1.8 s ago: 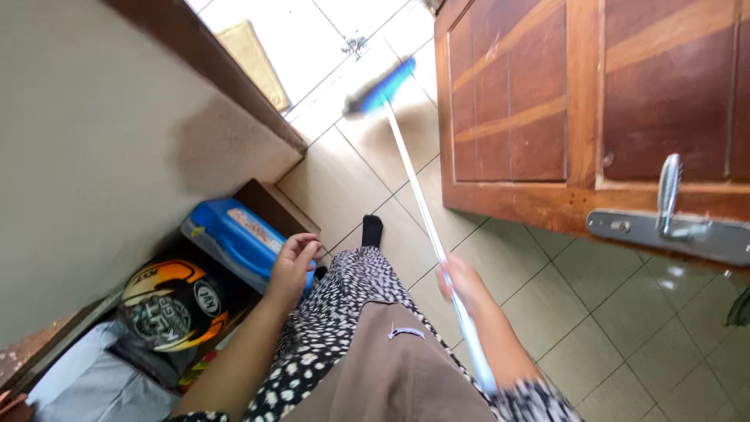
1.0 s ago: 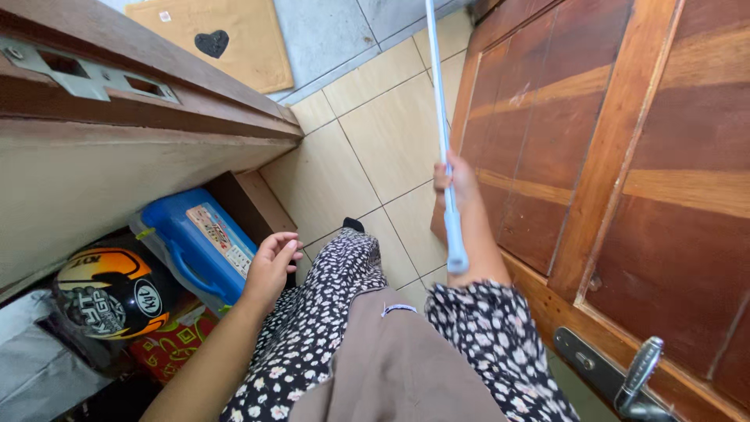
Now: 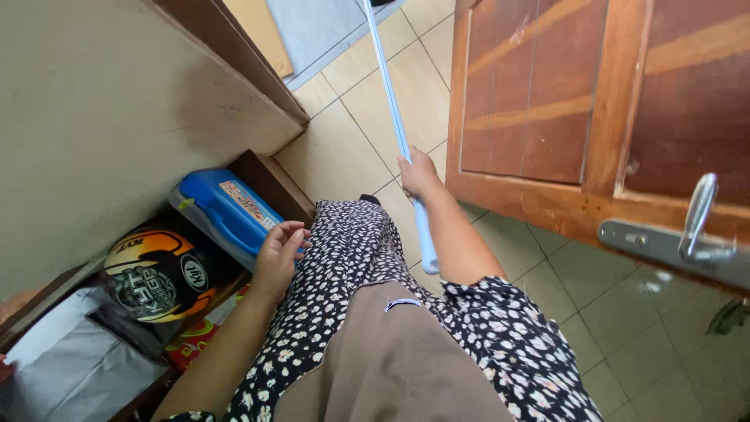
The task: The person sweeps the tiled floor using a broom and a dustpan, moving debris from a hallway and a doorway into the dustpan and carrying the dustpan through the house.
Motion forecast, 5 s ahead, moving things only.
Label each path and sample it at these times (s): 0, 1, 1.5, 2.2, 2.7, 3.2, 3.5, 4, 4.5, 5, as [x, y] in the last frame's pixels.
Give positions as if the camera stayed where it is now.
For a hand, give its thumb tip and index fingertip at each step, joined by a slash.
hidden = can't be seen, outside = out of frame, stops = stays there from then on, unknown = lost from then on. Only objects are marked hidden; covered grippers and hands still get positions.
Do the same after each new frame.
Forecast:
blue broom with black bristles: [391, 100] [368, 291] [338, 203] outside outside [520, 360] [551, 284] [580, 178] [598, 264] [610, 184]
brown wooden door: [604, 117] [604, 117] [604, 117] [604, 117] [604, 117] [604, 117] [604, 117] [604, 117] [604, 117] [465, 104]
left hand: [298, 233]/[303, 226] [295, 255]/[299, 245] [294, 272]/[299, 262] [414, 370]/[416, 359] [471, 420]/[472, 407] [528, 311]/[524, 302] [579, 284]/[573, 274] [608, 268]/[609, 257] [724, 253]/[723, 242] outside
right hand: [401, 155]/[397, 161] [375, 328]/[374, 338] [320, 226]/[318, 238] outside outside [505, 384]/[499, 385] [534, 300]/[532, 303] [557, 216]/[561, 201] [620, 326]/[613, 310] [621, 235]/[609, 226]

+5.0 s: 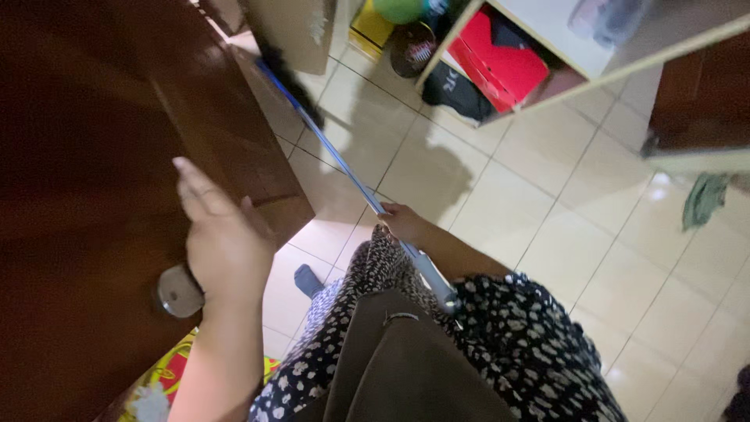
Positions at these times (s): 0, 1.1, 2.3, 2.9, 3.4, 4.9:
blue broom with black bristles: [349, 173] [363, 79] [387, 232] [380, 250] [404, 255] outside
brown wooden door: [105, 188] [60, 172] [316, 74] stops
left hand: [249, 197]/[171, 161] [254, 205]/[195, 164] [321, 303]/[316, 285] [303, 364]/[294, 344] [308, 385]/[302, 366] outside
right hand: [382, 219]/[379, 211] [373, 109]/[371, 114] [428, 300]/[429, 285] [405, 302]/[404, 281] [422, 314]/[423, 297] [350, 409]/[343, 413]

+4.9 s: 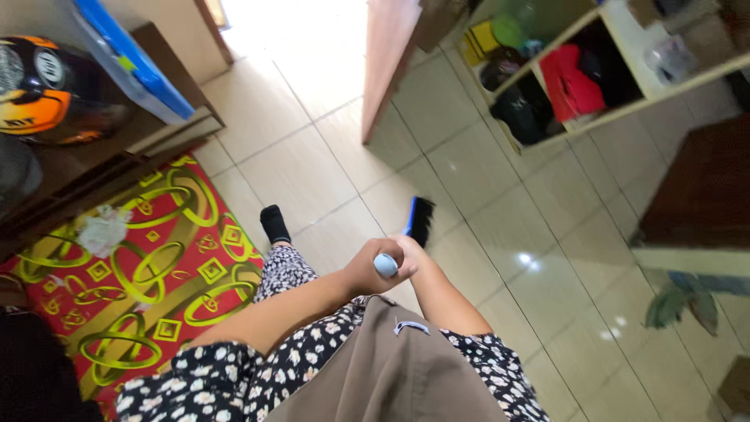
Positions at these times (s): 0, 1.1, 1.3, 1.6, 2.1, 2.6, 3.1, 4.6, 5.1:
blue broom with black bristles: [404, 237] outside outside outside outside outside outside [392, 61] [512, 131]
left hand: [413, 268]/[393, 269] outside outside outside outside outside outside outside [459, 96]/[466, 80]
right hand: [380, 230]/[372, 229] [275, 28]/[271, 33] [276, 3]/[275, 4] outside outside outside outside [408, 73]/[405, 80] [503, 143]/[502, 151]

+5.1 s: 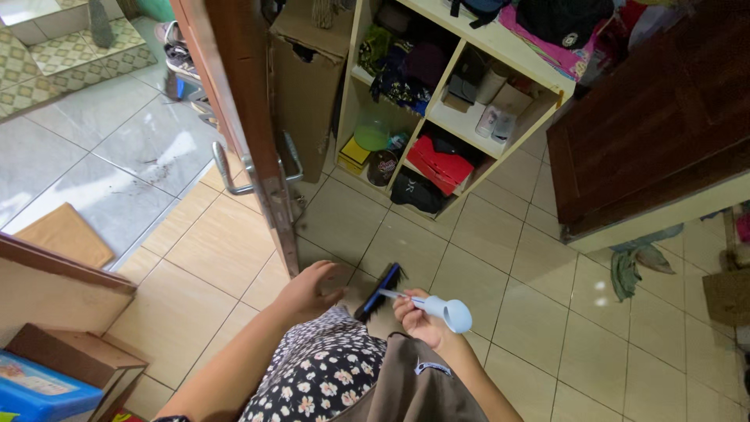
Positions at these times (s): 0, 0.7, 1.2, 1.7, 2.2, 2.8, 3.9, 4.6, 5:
blue broom with black bristles: [405, 298] [344, 151] [277, 36] outside hidden hidden hidden hidden hidden
brown wooden door: [240, 111] [146, 117] [107, 142] stops
left hand: [344, 293]/[344, 270] [328, 146]/[316, 137] [309, 94]/[286, 87] [325, 92]/[299, 78] [330, 316]/[291, 330] [148, 318]/[99, 292] [99, 64]/[108, 48] outside outside
right hand: [408, 289]/[411, 298] [342, 161]/[332, 173] [267, 19]/[262, 35] [289, 80]/[288, 87] [273, 267]/[259, 275] [192, 229]/[191, 220] [152, 94]/[162, 92] [119, 21]/[132, 20] [99, 0]/outside

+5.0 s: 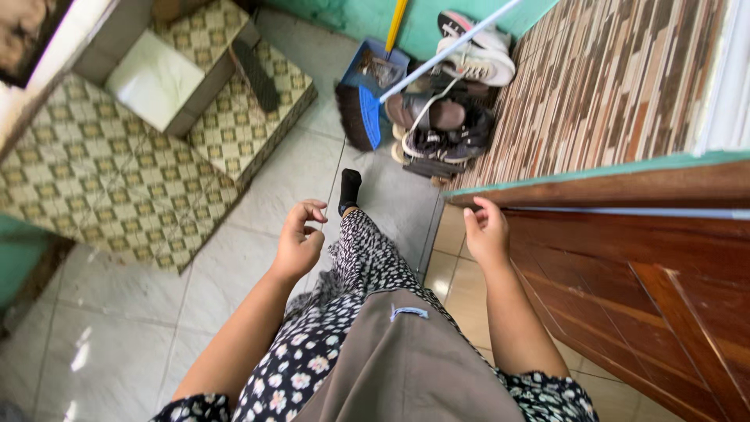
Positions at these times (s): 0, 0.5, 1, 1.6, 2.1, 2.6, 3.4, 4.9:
tan sandal with silver straps: [176, 6] [176, 6] [176, 6] [176, 6] [186, 35] [189, 59] [199, 27] [399, 60]
tan sandal with silver straps: [254, 75] [254, 75] [254, 75] [256, 77] [241, 1] [239, 42] [228, 17] [428, 5]
left hand: [316, 233]/[319, 218] [269, 105]/[271, 83] [247, 46]/[233, 34] [201, 33]/[179, 20] [168, 33]/[175, 38] [201, 68]/[200, 76] [223, 39]/[225, 39] outside
right hand: [467, 210]/[476, 198] [510, 17]/outside [370, 20]/outside [244, 75]/[264, 58] [236, 30]/[251, 9] [239, 82]/[234, 72] [273, 48]/[270, 37] [467, 11]/[482, 7]

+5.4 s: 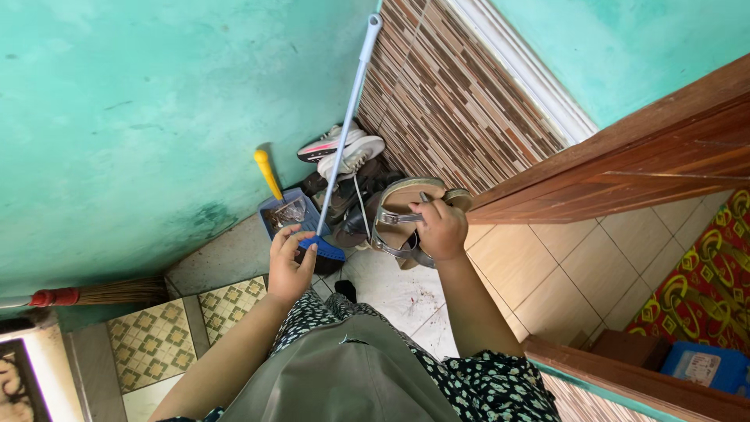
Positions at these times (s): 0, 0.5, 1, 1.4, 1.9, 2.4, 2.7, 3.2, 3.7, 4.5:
blue broom with fan-shaped head: [343, 138] [343, 138] [343, 138] [336, 157] [274, 224] [275, 238] [275, 239] [274, 241] [327, 277] [375, 288]
tan sandal with silver straps: [431, 234] [448, 201] [415, 241] [393, 230] [374, 194] [367, 190] [359, 166] stops
tan sandal with silver straps: [404, 213] [420, 200] [428, 210] [408, 201] [395, 177] [363, 152] [356, 133] stops
left hand: [315, 247]/[312, 235] [355, 156]/[344, 132] [371, 92]/[344, 75] [363, 101]/[351, 99] [290, 169]/[293, 182] [280, 181]/[283, 195] [281, 181]/[282, 195] [282, 195]/[286, 205] [320, 286]/[313, 271] [268, 215]/[254, 187]
right hand: [414, 207]/[417, 210] [427, 200]/[429, 198] [440, 220]/[448, 220] [424, 211]/[429, 211] [401, 188]/[404, 189] [375, 152]/[378, 149] [363, 149]/[370, 123] [354, 205]/[368, 191] [323, 255]/[314, 263] [362, 271]/[357, 277]

